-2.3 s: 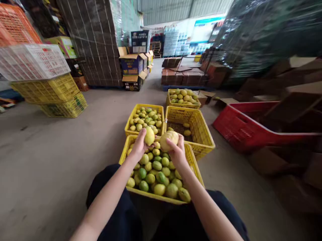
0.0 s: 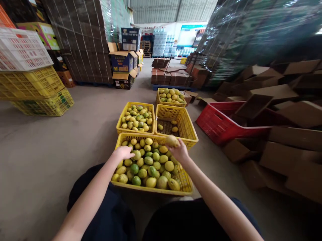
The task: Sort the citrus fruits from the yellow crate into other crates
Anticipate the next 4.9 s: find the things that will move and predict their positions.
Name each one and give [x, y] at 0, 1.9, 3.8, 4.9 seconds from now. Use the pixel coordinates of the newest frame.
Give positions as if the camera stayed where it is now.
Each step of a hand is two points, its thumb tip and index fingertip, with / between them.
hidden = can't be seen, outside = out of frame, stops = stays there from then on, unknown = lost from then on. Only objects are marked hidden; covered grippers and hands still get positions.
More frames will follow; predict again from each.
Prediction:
greenish-yellow lemon: hidden hidden [188, 139] [166, 133]
large yellow lemon: [174, 184] [174, 184] hidden [141, 134]

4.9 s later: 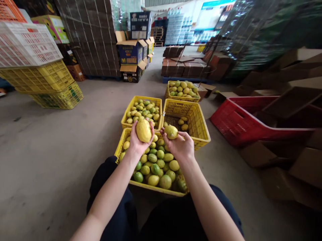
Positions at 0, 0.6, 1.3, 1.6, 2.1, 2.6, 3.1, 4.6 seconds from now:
greenish-yellow lemon: [171, 132] [165, 135] [163, 130] [164, 132] [163, 133] [161, 134] [160, 137] hidden
large yellow lemon: [143, 131] [144, 130] [141, 129] [143, 133] [145, 134] [144, 134] [145, 138] [152, 141]
right hand: [177, 131]/[172, 125] [169, 125]/[160, 133] [166, 125]/[158, 129] [167, 126]/[161, 129] [167, 129]/[163, 129] [164, 129]/[161, 130] [162, 131]/[159, 133] [144, 145]/[150, 129]

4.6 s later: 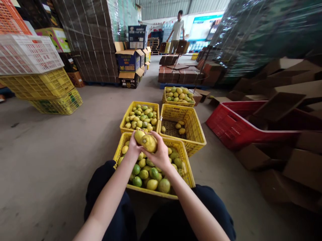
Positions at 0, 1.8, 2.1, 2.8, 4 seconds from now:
large yellow lemon: [149, 143] [154, 141] [152, 141] [154, 137] [150, 143]
right hand: [142, 148]/[147, 133] [152, 135]/[151, 134] [156, 134]/[150, 134] [149, 137]/[157, 134] [151, 143]/[149, 136]

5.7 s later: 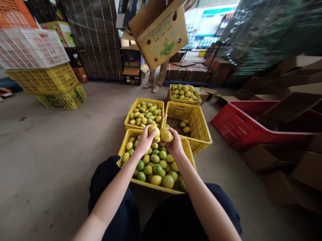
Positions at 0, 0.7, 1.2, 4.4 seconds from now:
greenish-yellow lemon: hidden [153, 129] [154, 127] [154, 162]
large yellow lemon: [167, 135] [166, 129] [167, 130] [178, 148]
right hand: [168, 127]/[165, 130] [159, 135]/[170, 123] [171, 127]/[171, 124] [181, 142]/[176, 141]

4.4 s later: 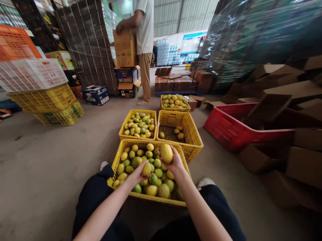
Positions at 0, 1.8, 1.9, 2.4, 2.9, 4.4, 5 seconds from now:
large yellow lemon: [167, 153] [172, 125] hidden hidden hidden hidden hidden
olive-yellow lemon: hidden hidden hidden hidden [148, 155] [161, 155] [153, 166]
left hand: [147, 159]/[150, 166] [136, 168]/[133, 166] [133, 168]/[132, 165] [128, 160]/[128, 157] [131, 164]/[128, 162] [135, 153]/[135, 156] [120, 153]/[128, 151]
right hand: [168, 147]/[164, 146] [173, 137]/[172, 137] [165, 155]/[166, 154] [138, 166]/[136, 158] [145, 159]/[149, 153] [158, 150]/[158, 151] [152, 156]/[151, 164]

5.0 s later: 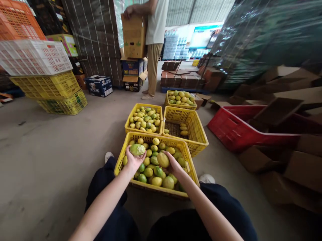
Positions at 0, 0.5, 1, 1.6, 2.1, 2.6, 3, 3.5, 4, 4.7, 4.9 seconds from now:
bumpy green lemon: [137, 150] [143, 145] [147, 149] [150, 147] [146, 144] [148, 148] [149, 145] [157, 146] [156, 149] [149, 145] [149, 144]
olive-yellow lemon: [163, 159] [163, 157] [166, 154] [168, 152] [166, 154] [167, 154] [166, 153] [169, 152] [170, 150] [164, 151] [164, 151]
left hand: [130, 145]/[138, 144] [136, 140]/[141, 138] [141, 144]/[148, 142] [142, 141]/[150, 142] [141, 136]/[149, 137] [145, 140]/[151, 139] [144, 138]/[151, 138] [159, 145]/[155, 144] [154, 142]/[157, 143] [147, 138]/[152, 142] [148, 137]/[151, 139]
right hand: [162, 150]/[161, 158] [164, 149]/[162, 153] [167, 146]/[165, 151] [168, 147]/[166, 148] [167, 144]/[165, 150] [171, 143]/[166, 148] [169, 144]/[164, 147] [172, 145]/[170, 147] [170, 146]/[172, 145] [165, 144]/[163, 147] [165, 142]/[163, 146]

